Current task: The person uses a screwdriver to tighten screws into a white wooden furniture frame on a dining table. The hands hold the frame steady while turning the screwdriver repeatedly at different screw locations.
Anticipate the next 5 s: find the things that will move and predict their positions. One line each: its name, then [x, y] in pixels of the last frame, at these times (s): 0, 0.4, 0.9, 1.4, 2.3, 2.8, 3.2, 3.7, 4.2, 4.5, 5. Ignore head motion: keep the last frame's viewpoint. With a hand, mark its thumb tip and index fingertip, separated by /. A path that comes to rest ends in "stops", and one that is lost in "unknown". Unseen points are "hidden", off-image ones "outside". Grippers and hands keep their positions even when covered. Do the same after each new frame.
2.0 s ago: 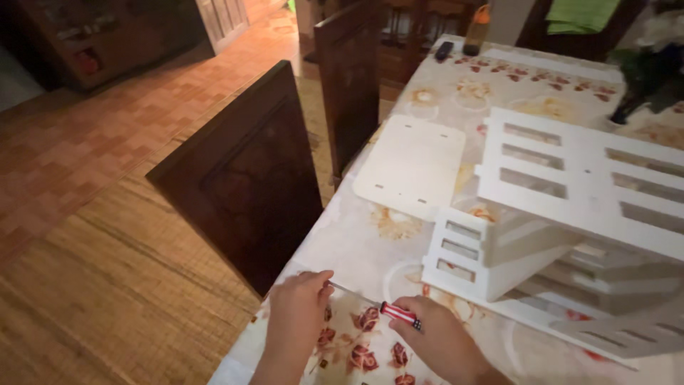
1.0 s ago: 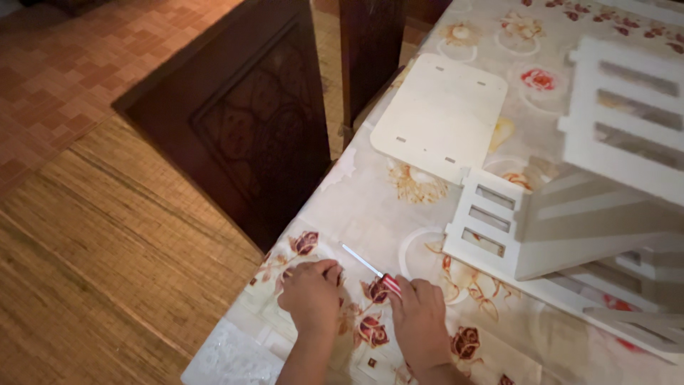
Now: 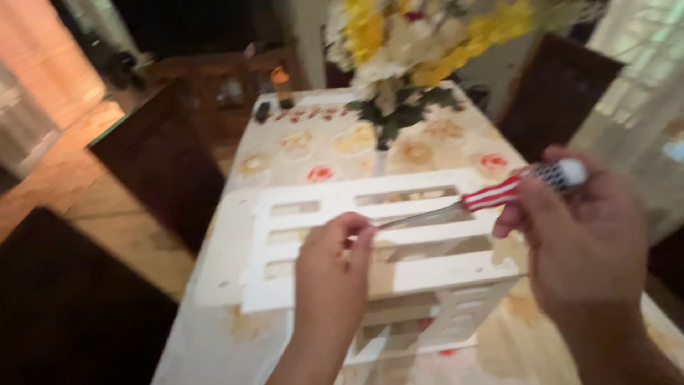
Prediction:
screwdriver with stars-and-stripes handle: [483, 199] [558, 157] [579, 141] [586, 143] [597, 126] [589, 125] [574, 129] [550, 115] [560, 111] [560, 111] [553, 90]
left hand: [369, 231]/[364, 228] [479, 202]/[471, 201] [475, 190]/[469, 193] [494, 197]/[488, 201] [496, 205]/[493, 205] [495, 205]/[492, 205] [495, 206]/[492, 204] [492, 194]/[498, 191] [492, 195]/[500, 191] [496, 192]/[505, 184] [509, 192]/[500, 190]
right hand: [534, 174]/[544, 153] [600, 134]/[613, 111] [631, 116]/[649, 91] [652, 124]/[626, 133] [648, 88]/[666, 35] [632, 101]/[649, 45] [607, 106]/[624, 44] [550, 89]/[566, 36] [564, 78]/[570, 24] [552, 78]/[589, 25] [540, 105]/[522, 51]

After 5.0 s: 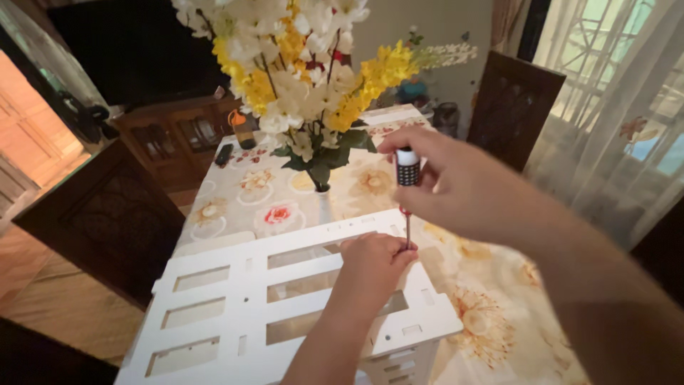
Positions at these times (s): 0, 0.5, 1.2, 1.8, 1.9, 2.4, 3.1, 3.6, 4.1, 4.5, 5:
screwdriver with stars-and-stripes handle: [407, 184] [405, 202] [418, 202] [416, 218] [416, 215] [415, 212] [407, 213] [406, 212] [413, 206] stops
right hand: [397, 198]/[381, 154] [380, 174]/[417, 154] [410, 173]/[435, 164] [426, 203]/[399, 171] [427, 192]/[401, 169] [393, 166]/[457, 183] [374, 176]/[427, 172] [417, 196]/[387, 174] [381, 159]/[450, 178] [405, 188]/[377, 154] [380, 157]/[436, 165]

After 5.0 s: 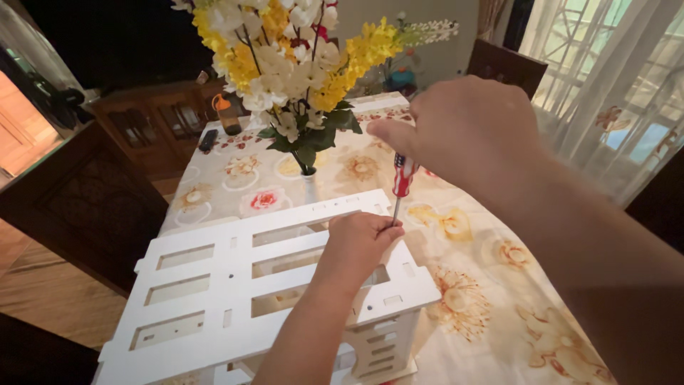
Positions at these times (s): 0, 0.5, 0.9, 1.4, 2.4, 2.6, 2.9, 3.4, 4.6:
right hand: [374, 131]/[430, 142] [412, 146]/[405, 131] [378, 138]/[427, 136] [409, 153]/[388, 138] [405, 140]/[390, 126] [378, 130]/[441, 138] [374, 131]/[409, 139] [395, 147]/[405, 142] [391, 170]/[413, 147]

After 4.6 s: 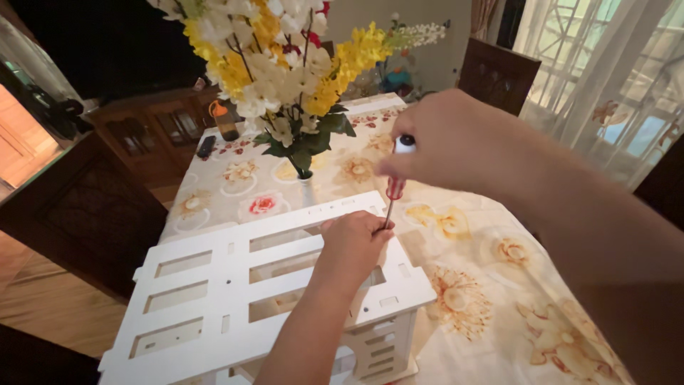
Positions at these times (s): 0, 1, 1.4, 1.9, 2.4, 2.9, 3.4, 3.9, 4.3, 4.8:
screwdriver with stars-and-stripes handle: [397, 184] [394, 180] [387, 187] [390, 178] [387, 168] [388, 172] [397, 188] [388, 185] [392, 182] [394, 187]
right hand: [383, 172]/[405, 150] [373, 153]/[410, 146] [363, 174]/[361, 119] [381, 158]/[400, 142] [364, 178]/[367, 118] [380, 143]/[411, 136] [367, 182]/[345, 115] [403, 175]/[379, 144] [370, 144]/[447, 167] [404, 175]/[387, 153]

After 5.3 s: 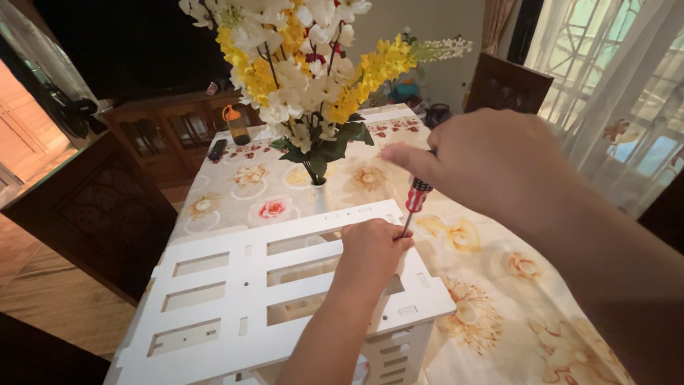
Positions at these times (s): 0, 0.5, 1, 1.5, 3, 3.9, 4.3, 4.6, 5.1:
right hand: [403, 161]/[463, 181] [426, 178]/[430, 165] [395, 155]/[460, 184] [417, 170]/[425, 167] [396, 184]/[393, 127] [386, 168]/[384, 121] [412, 173]/[400, 146] [388, 152]/[435, 150] [423, 170]/[405, 151]

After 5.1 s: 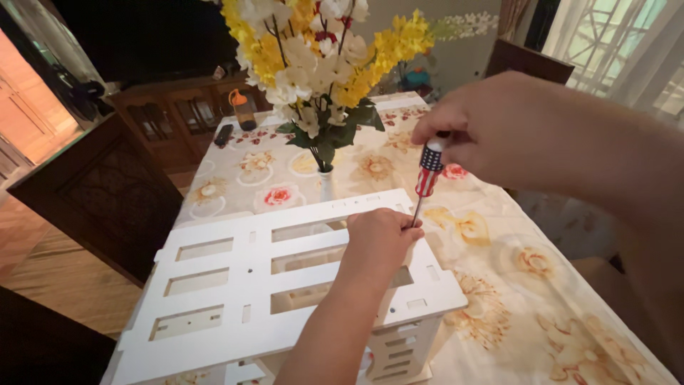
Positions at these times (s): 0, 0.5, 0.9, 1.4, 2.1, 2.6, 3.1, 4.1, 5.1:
right hand: [440, 155]/[420, 135] [416, 135]/[494, 168] [443, 172]/[438, 146] [411, 121]/[469, 147] [449, 149]/[425, 125] [397, 155]/[435, 127] [445, 163]/[441, 149] [448, 148]/[438, 133] [428, 150]/[425, 133]

